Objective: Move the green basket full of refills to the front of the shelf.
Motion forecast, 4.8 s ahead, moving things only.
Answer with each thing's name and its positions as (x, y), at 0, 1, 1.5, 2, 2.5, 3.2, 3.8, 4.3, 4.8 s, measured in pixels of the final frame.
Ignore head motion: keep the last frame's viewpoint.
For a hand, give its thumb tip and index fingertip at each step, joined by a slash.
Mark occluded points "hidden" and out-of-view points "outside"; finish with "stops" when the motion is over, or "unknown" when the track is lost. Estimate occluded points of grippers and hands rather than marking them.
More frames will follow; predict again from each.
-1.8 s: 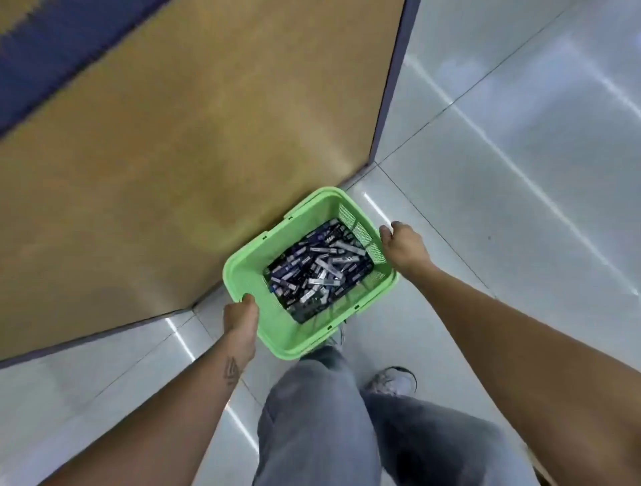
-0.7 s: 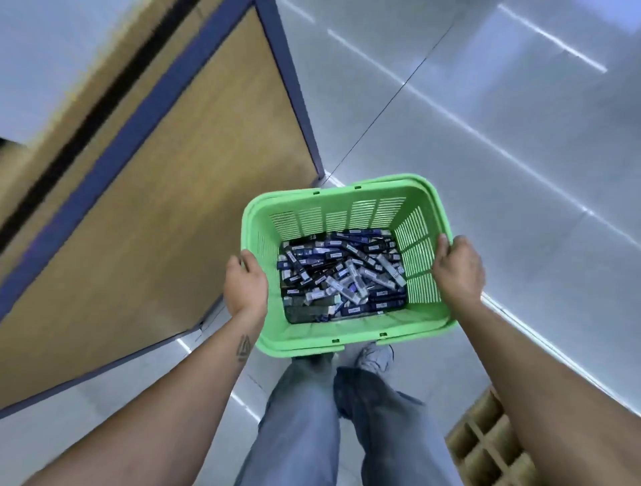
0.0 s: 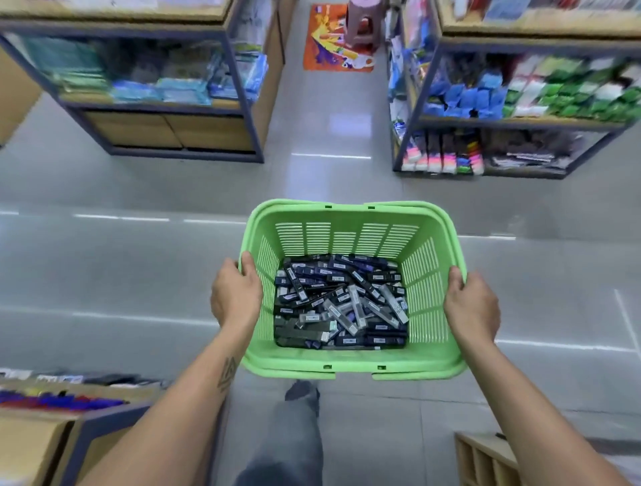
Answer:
green plastic basket: (353, 291) outside outside outside outside outside outside outside (310, 0)
left hand: (239, 252)/(243, 276) outside outside outside outside outside outside outside (300, 9)/(306, 15)
right hand: (460, 266)/(460, 290) outside outside outside outside outside outside outside outside

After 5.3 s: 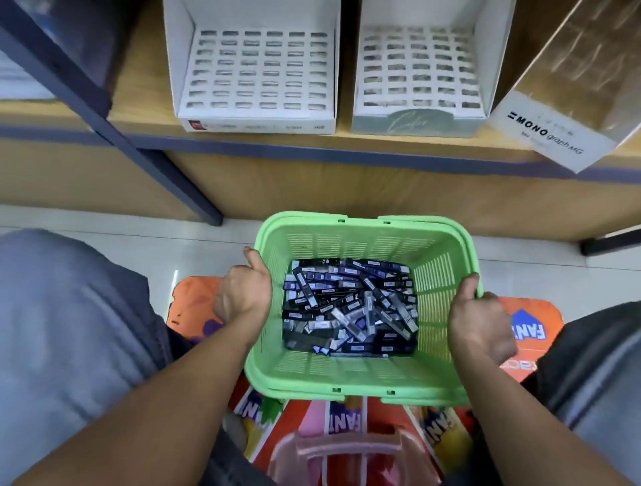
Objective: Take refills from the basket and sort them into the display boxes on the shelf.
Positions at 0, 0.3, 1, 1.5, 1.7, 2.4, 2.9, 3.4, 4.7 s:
bunch of black and blue refill cases: hidden hidden hidden hidden hidden (344, 297) (345, 289) (345, 280) (347, 248)
left hand: (242, 248)/(254, 284) (244, 249)/(253, 274) (310, 286)/(325, 253) (336, 319)/(333, 266) (346, 326)/(339, 269) (347, 315)/(334, 297) (363, 293)/(333, 280) (346, 294)/(342, 280) (359, 271)/(359, 260)
right hand: (481, 276)/(474, 309) (481, 278)/(481, 296) (381, 311)/(380, 277) (357, 320)/(382, 270) (360, 321)/(375, 270) (351, 314)/(360, 289) (354, 314)/(360, 284) (364, 295)/(364, 269) (363, 277)/(357, 264)

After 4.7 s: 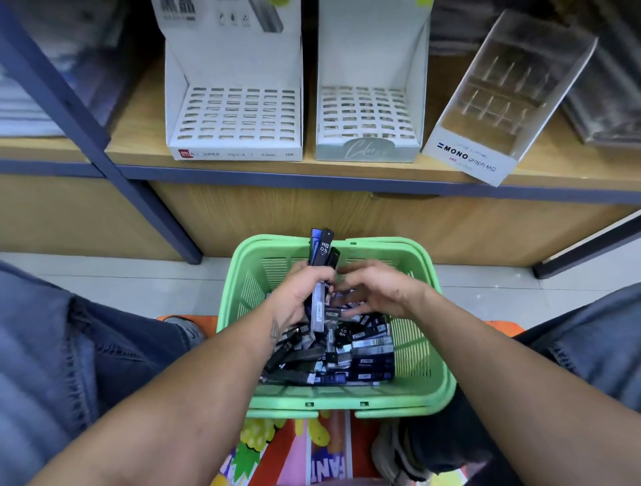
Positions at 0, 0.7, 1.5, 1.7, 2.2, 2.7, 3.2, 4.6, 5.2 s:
bunch of black and blue refill cases: (320, 266) (314, 266) (294, 268) (311, 273) (307, 256) (308, 147) (294, 75) (151, 71) (144, 61)
clear refill case: (319, 307) (356, 304) (358, 287) (347, 279) (359, 251) (363, 149) (339, 84) (181, 55) hidden
left hand: (333, 287)/(332, 277) (338, 290)/(328, 281) (322, 277)/(311, 278) (337, 279)/(329, 281) (330, 273)/(327, 268) (337, 171)/(326, 155) (325, 111)/(318, 93) (178, 115)/(158, 97) (183, 96)/(170, 82)
right hand: (336, 289)/(330, 279) (342, 325)/(340, 320) (343, 294)/(336, 300) (330, 288)/(322, 294) (344, 264)/(346, 268) (353, 138)/(351, 139) (339, 74)/(344, 32) (187, 30)/(180, 30) (179, 52)/(168, 33)

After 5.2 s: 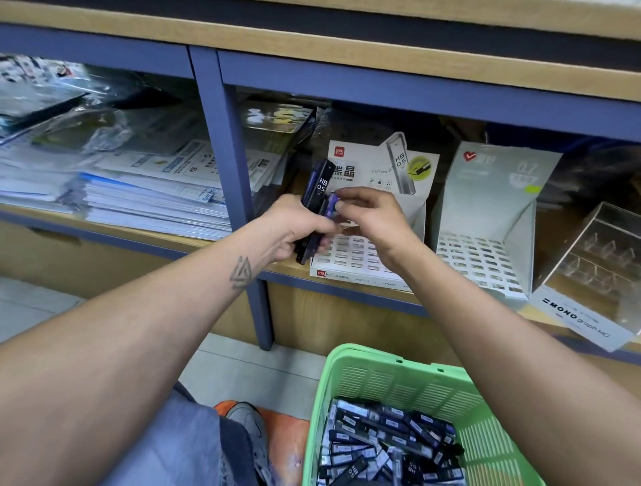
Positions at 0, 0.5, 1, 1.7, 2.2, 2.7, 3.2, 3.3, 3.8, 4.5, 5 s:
bunch of black and blue refill cases: (316, 210) (332, 224) (303, 203) (312, 206) (313, 205) (315, 203) (348, 226) (347, 223) (347, 214) (307, 193) (313, 209)
blue refill case: (330, 211) (370, 229) (355, 206) (347, 204) (347, 204) (347, 207) hidden hidden hidden (352, 214) (352, 214)
black refill case: hidden hidden hidden hidden hidden hidden (350, 255) (350, 249) (355, 243) (354, 212) (370, 210)
left hand: (336, 237)/(328, 225) (358, 245)/(359, 245) (318, 227)/(308, 219) (316, 235)/(308, 219) (314, 235)/(309, 219) (322, 231)/(309, 215) (383, 247)/(370, 238) (379, 246)/(370, 237) (376, 234)/(373, 228) (333, 209)/(321, 205) (321, 232)/(307, 216)
right hand: (341, 207)/(336, 194) (377, 206)/(379, 207) (364, 192)/(360, 182) (358, 188)/(350, 180) (363, 193)/(355, 190) (367, 200)/(352, 187) (365, 222)/(365, 221) (368, 224)/(368, 222) (373, 221)/(374, 216) (374, 221)/(368, 209) (383, 199)/(381, 190)

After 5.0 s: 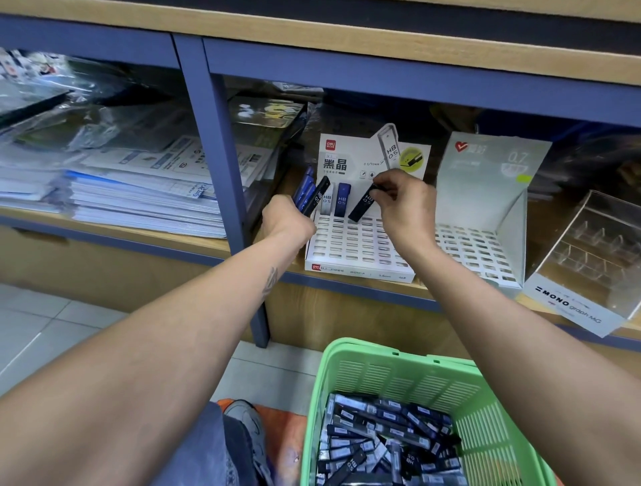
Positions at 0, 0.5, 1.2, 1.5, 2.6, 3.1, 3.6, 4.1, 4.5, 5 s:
bunch of black and blue refill cases: (306, 202) (311, 206) (310, 208) (309, 208) (347, 224) (334, 217) (317, 198) (320, 199) (320, 203) (326, 187)
black refill case: hidden hidden hidden hidden (346, 251) (361, 232) (379, 214) (366, 205) (356, 210) (356, 211)
black refill case: hidden hidden hidden hidden hidden (336, 196) (324, 183) (329, 196) (329, 202) (335, 184)
left hand: (315, 226)/(300, 210) (312, 236)/(303, 223) (314, 240)/(306, 224) (314, 235)/(305, 223) (374, 247)/(372, 244) (360, 235)/(361, 239) (331, 221)/(325, 216) (319, 221)/(312, 211) (316, 223)/(310, 213) (340, 214)/(325, 204)
right hand: (376, 191)/(374, 182) (370, 193)/(362, 185) (383, 200)/(365, 193) (377, 205)/(361, 190) (362, 224)/(362, 217) (382, 216)/(383, 211) (391, 203)/(398, 188) (374, 194)/(372, 184) (367, 201)/(359, 192) (366, 194)/(356, 180)

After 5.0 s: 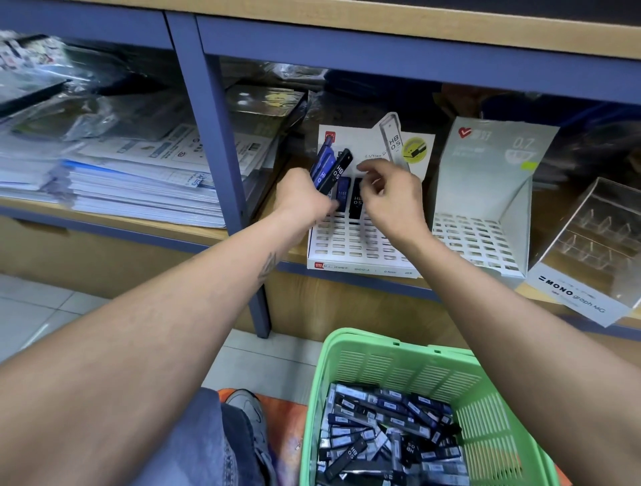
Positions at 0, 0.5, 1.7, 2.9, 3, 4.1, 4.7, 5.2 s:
bunch of black and blue refill cases: (325, 175) (335, 199) (313, 190) (310, 195) (308, 194) (320, 198) (311, 192) (313, 194)
black refill case: (335, 172) (355, 188) (356, 205) (355, 213) stops
blue refill case: hidden hidden hidden hidden hidden (328, 185) (346, 201) (342, 203)
left hand: (340, 203)/(325, 193) (378, 214)/(351, 216) (326, 209)/(308, 199) (325, 210)/(304, 205) (321, 211)/(301, 203) (346, 217)/(333, 212) (324, 213)/(308, 211) (317, 215)/(304, 210)
right hand: (367, 182)/(357, 168) (365, 179)/(370, 173) (367, 191)/(362, 180) (345, 187)/(345, 178) (345, 187)/(344, 178) (326, 171)/(337, 174) (354, 181)/(354, 175) (345, 186)/(346, 183)

